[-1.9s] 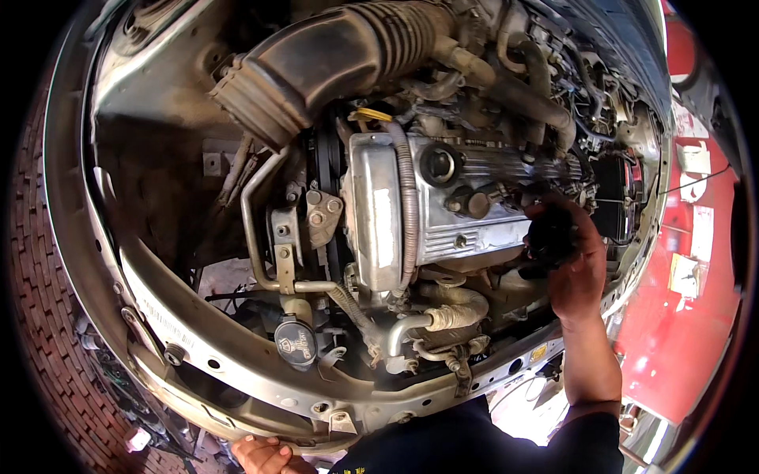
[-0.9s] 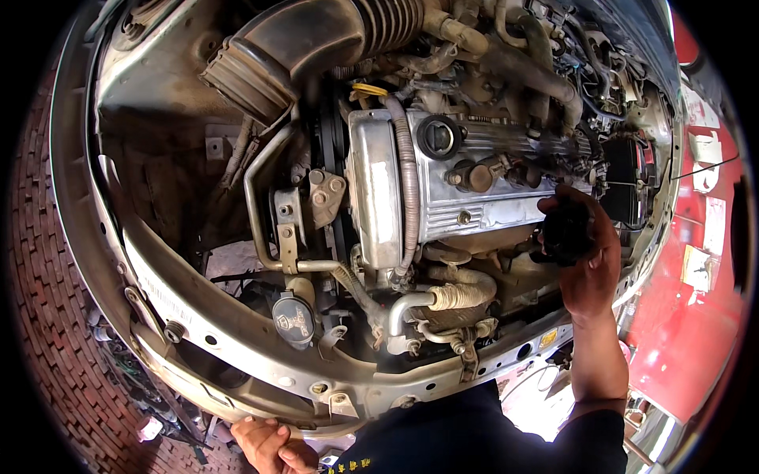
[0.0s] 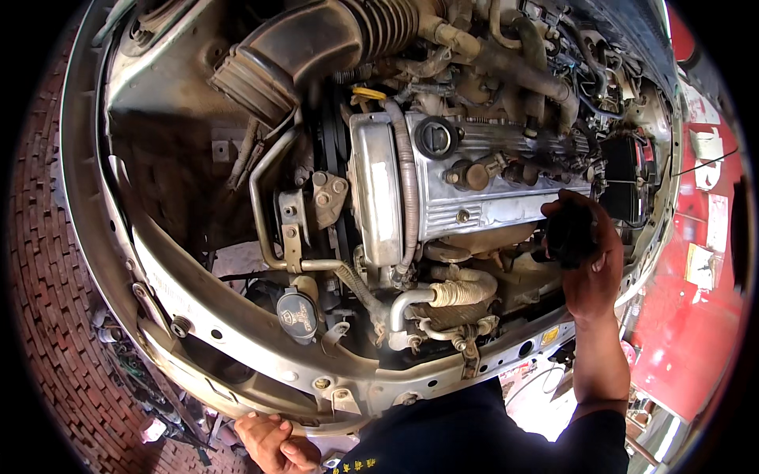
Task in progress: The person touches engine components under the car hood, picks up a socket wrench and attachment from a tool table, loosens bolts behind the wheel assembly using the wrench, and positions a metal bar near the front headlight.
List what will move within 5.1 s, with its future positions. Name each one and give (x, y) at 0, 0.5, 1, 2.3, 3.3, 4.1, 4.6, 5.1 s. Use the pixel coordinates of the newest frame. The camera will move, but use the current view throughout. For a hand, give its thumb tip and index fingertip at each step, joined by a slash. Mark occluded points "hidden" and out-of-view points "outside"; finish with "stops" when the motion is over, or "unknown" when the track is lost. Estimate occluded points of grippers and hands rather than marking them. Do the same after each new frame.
black oil filler cap: (569, 235) (576, 213) (591, 243) hidden hidden hidden hidden hidden
left hand: (289, 442)/(284, 426) (289, 440)/(284, 420) (292, 433)/(285, 421) (295, 419)/(291, 417) (293, 419)/(291, 417) (236, 402)/(237, 381) unknown
right hand: (602, 255)/(564, 192) (601, 244)/(561, 182) (609, 253)/(572, 189) (436, 141)/(457, 102) (445, 131)/(469, 95) (403, 149)/(406, 122) unknown

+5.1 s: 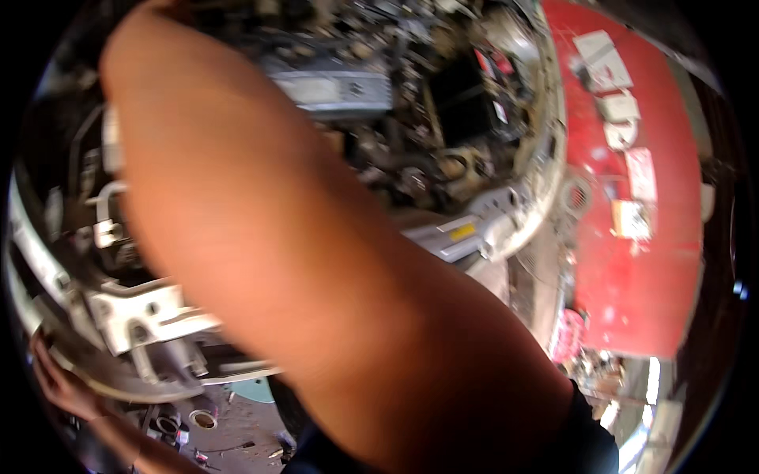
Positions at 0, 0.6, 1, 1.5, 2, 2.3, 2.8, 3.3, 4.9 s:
left hand: (36, 339)/(43, 331) (57, 316)/(57, 312) (64, 319)/(61, 315) (66, 321)/(63, 317) (65, 323)/(62, 318) (65, 324)/(63, 319) (61, 318)/(58, 304) (394, 288)/(400, 239) (472, 193)/(466, 153)
right hand: (156, 77)/(157, 57) (170, 77)/(182, 47) (169, 71)/(193, 39) (168, 68)/(200, 35) (172, 66)/(196, 37) (166, 66)/(199, 37) (306, 285)/(306, 212) (424, 359)/(427, 340) (448, 360)/(443, 359)

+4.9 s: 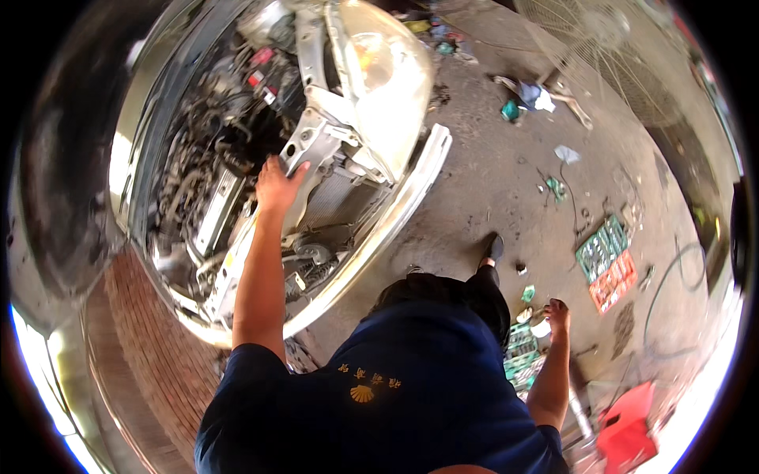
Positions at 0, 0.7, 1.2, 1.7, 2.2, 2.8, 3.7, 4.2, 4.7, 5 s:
left hand: (306, 164)/(273, 156) (380, 237)/(369, 228) (381, 231)/(382, 244) (390, 243)/(387, 253) (401, 254)/(399, 246) (394, 243)/(390, 229) (382, 232)/(379, 238) (385, 225)/(388, 238) (466, 309)/(465, 316) (502, 346)/(510, 353)
right hand: (552, 300)/(548, 299) (544, 208)/(544, 208) (401, 55)/(394, 50) (337, 49)/(333, 50) (344, 53)/(345, 51) (361, 44)/(363, 40) (352, 42)/(358, 39) (341, 40)/(342, 38) (329, 54)/(328, 52) (333, 48)/(334, 44)

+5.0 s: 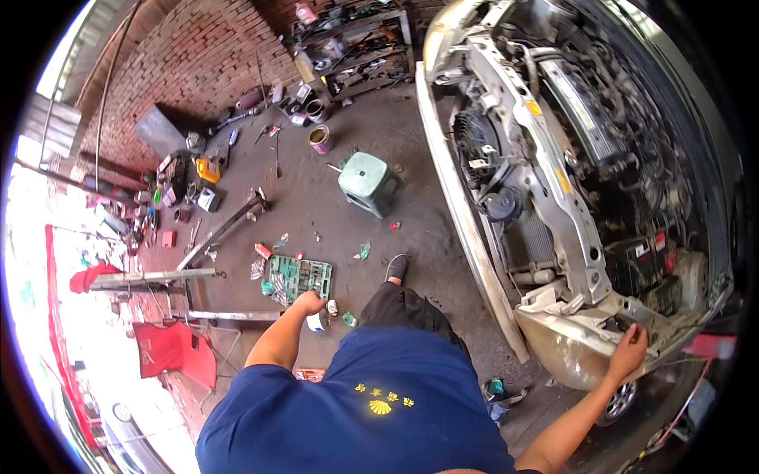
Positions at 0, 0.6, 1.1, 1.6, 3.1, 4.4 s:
left hand: (328, 299)/(317, 302) (311, 242)/(305, 248) (286, 249)/(283, 253) (317, 206)/(315, 210) (615, 437)/(622, 435) (676, 373)/(678, 368)
right hand: (635, 326)/(637, 326) (634, 327)/(640, 329) (625, 319)/(632, 325) (624, 312)/(625, 321) (557, 415)/(554, 416) (641, 375)/(637, 378)

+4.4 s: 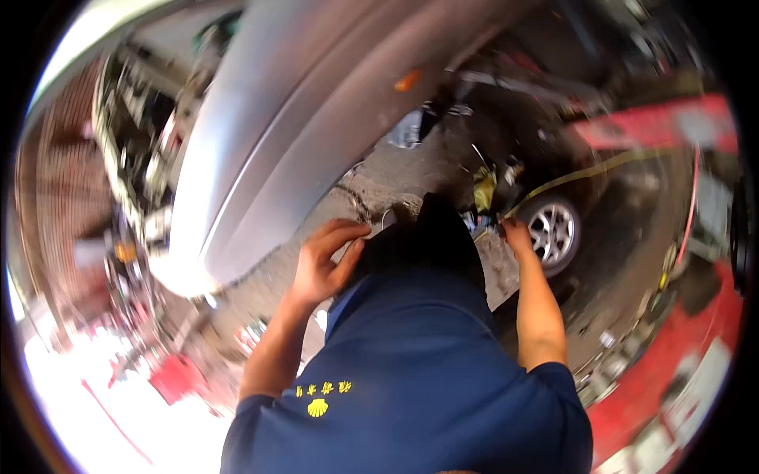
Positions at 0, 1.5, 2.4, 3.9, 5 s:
silver socket extension bar: hidden (405, 195) (301, 308) hidden hidden
left hand: (364, 240)/(370, 226) (396, 349)/(388, 345) (291, 311)/(294, 307) (229, 349)/(236, 349) (171, 301)/(176, 304)
right hand: (505, 220)/(504, 225) (399, 198)/(405, 195) (265, 321)/(266, 312) (178, 238)/(182, 233) (196, 233)/(205, 230)

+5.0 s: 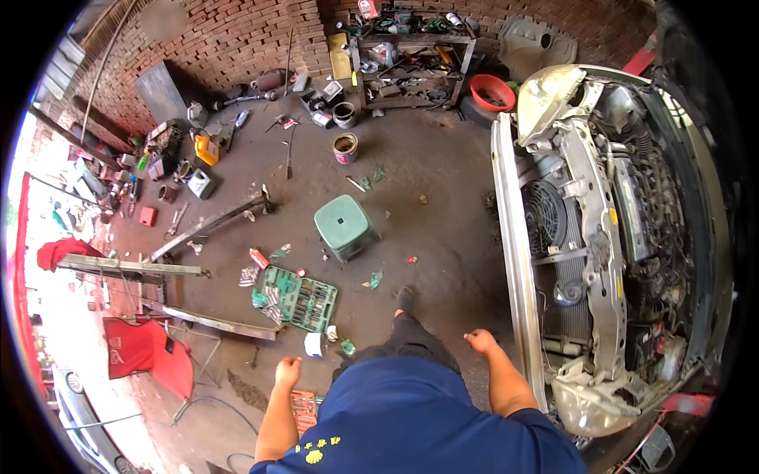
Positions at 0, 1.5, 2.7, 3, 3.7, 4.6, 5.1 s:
long silver torque wrench: hidden (428, 31) (389, 16) (385, 24) (391, 15) stops
green rag: hidden (434, 29) (434, 30) (432, 33) (427, 28) (424, 7) (424, 7)
L-shaped socket wrench handle: hidden hidden hidden (431, 27) (431, 29) (444, 14) outside
silver socket extension bar: hidden hidden (400, 27) (399, 18) outside outside (430, 6)
left hand: (297, 359)/(295, 362) (347, 97)/(350, 102) (400, 21)/(398, 24) (389, 26)/(382, 27) (406, 2)/(408, 5) outside/(402, 2) (437, 3)/(430, 9)
right hand: (462, 335)/(469, 338) (419, 34)/(426, 42) (436, 35)/(442, 32) (439, 34)/(444, 39) (430, 29)/(435, 29) (444, 13)/(444, 17) outside

